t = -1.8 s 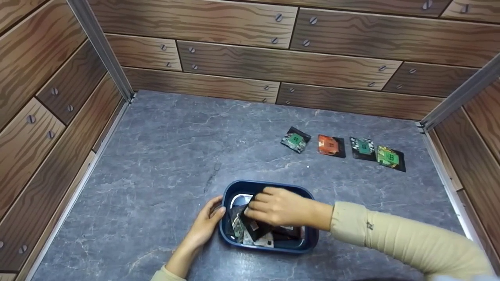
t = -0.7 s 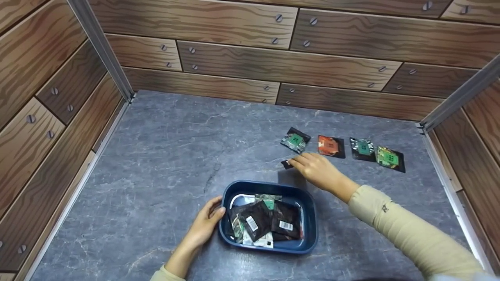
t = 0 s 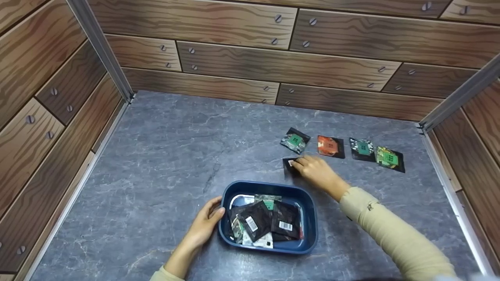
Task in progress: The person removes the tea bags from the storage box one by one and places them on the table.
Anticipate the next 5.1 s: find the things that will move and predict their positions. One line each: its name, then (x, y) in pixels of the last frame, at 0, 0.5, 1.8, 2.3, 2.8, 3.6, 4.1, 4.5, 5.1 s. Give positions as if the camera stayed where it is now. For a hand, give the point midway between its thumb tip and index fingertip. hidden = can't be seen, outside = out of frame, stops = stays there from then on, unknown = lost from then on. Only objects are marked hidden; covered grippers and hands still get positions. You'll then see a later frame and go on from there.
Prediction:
black tea bag with barcode: (255, 221) (255, 221) (255, 221) (255, 221) (255, 221) (249, 223) (246, 220) (247, 217) (253, 207)
right hand: (299, 171) (297, 169) (290, 170) (273, 184) (259, 212) (261, 229) (258, 225) (257, 223) (265, 205)

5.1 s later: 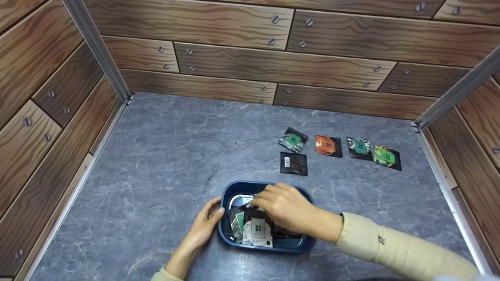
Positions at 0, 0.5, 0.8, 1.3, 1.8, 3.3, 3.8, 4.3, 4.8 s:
black tea bag with barcode: (253, 207) (273, 181) (295, 170) (315, 165) (324, 163) (324, 164) stops
right hand: (264, 204) (287, 182) (304, 174) (323, 168) (333, 166) (328, 172) (318, 177) (296, 191) (282, 208)

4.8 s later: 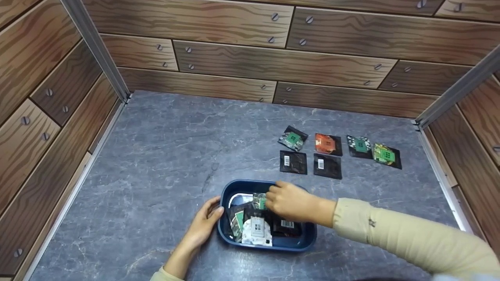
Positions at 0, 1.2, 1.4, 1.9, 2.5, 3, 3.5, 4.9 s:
black tea bag with orange label: (287, 225) (285, 232) (285, 232) (278, 223) (284, 205) (303, 191) (336, 173) (356, 166)
right hand: (281, 206) (280, 223) (282, 222) (287, 221) (294, 201) (310, 191) (345, 176) (367, 172)

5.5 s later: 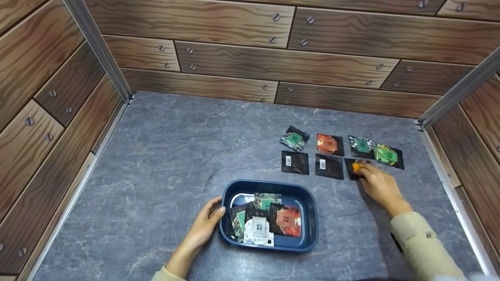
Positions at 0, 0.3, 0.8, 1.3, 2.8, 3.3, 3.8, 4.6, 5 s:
white and black tea bag: (259, 228) (259, 228) (259, 228) (259, 228) (259, 228) (259, 228) (257, 240) (254, 239) (261, 232)
right hand: (362, 178) (362, 178) (359, 176) (337, 178) (262, 223) (250, 233) (247, 233) (252, 233) (263, 223)

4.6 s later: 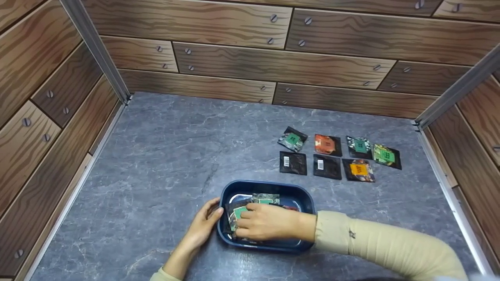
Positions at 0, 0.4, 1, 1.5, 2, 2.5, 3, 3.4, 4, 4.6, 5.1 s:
white and black tea bag: (250, 240) (257, 232) (291, 192) (319, 183) (355, 179) (386, 175) (387, 173) (385, 171) (386, 172) stops
right hand: (249, 234) (261, 224) (296, 198) (330, 189) (366, 183) (396, 180) (400, 178) (396, 177) (390, 182) (385, 180) (366, 175)

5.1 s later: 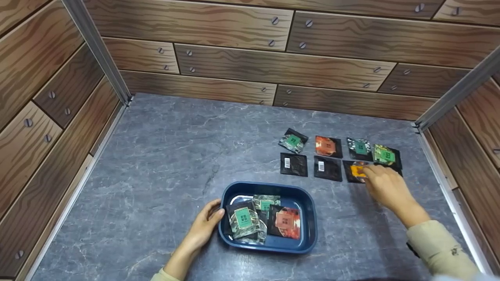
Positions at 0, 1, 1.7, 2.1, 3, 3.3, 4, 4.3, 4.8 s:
black tea bag with green label: (244, 219) (244, 219) (244, 219) (239, 226) (235, 222) (252, 222) (270, 213) (282, 201) (303, 184)
right hand: (366, 176) (302, 192) (257, 219) (246, 225) (244, 219) (257, 215) (280, 206) (293, 198) (315, 185)

